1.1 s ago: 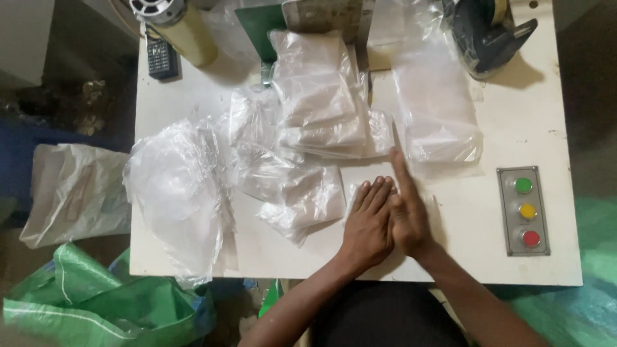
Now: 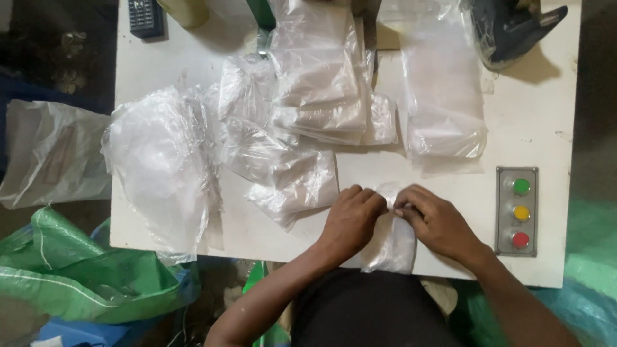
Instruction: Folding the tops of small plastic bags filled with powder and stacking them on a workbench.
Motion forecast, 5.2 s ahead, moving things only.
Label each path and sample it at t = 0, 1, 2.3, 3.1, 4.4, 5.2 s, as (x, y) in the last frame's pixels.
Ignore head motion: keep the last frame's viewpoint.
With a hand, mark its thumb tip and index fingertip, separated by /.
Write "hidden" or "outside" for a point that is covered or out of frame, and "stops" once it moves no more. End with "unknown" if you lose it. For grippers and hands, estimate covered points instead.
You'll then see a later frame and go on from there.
small filled plastic packet: (389, 236) (343, 205) (283, 157) (274, 157) stops
bundle of translucent white plastic bags: (443, 101) (443, 101) (435, 103) (402, 210) (388, 225) (411, 224)
left hand: (385, 210)/(380, 208) (341, 215)/(340, 209) (259, 168)/(232, 157) (409, 221)/(402, 209) (378, 225)/(373, 222) (210, 226)/(217, 225)
right hand: (396, 212)/(394, 206) outside/(553, 16) (442, 105)/(461, 93) (415, 201)/(411, 196) (386, 236)/(394, 214) (421, 223)/(419, 203)

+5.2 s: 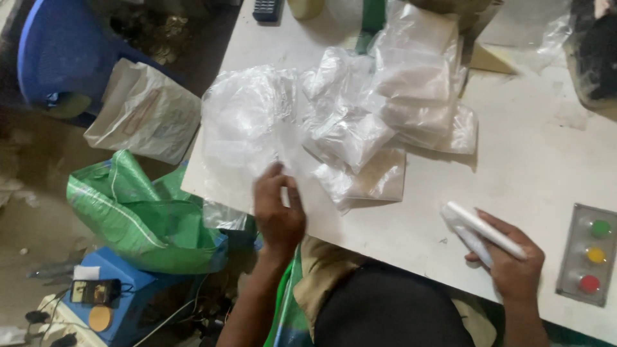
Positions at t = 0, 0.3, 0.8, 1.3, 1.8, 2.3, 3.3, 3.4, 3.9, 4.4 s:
bundle of translucent white plastic bags: (478, 231) (602, 261) (490, 246) (482, 252) (507, 237) (511, 214) (459, 207) (483, 243) (443, 248) (434, 258)
small clear plastic bag: (307, 188) (453, 214) (509, 221) (484, 221) (509, 204) (508, 203) (461, 208) (481, 242) (444, 244) (435, 256)
left hand: (292, 182)/(295, 184) (445, 204)/(446, 220) (454, 219)/(448, 221) (463, 224)/(449, 224) (466, 217)/(488, 203) (469, 220)/(469, 218) (469, 249)/(467, 249) (479, 244)/(478, 241) (447, 225)/(445, 221) (439, 244)/(433, 231)
right hand: (486, 236)/(487, 216) (593, 259)/(613, 247) (507, 272)/(498, 231) (493, 264)/(493, 245) (508, 240)/(501, 223) (518, 231)/(525, 217) (514, 247)/(527, 208) (481, 250)/(487, 225) (458, 231)/(457, 226) (448, 244)/(451, 257)

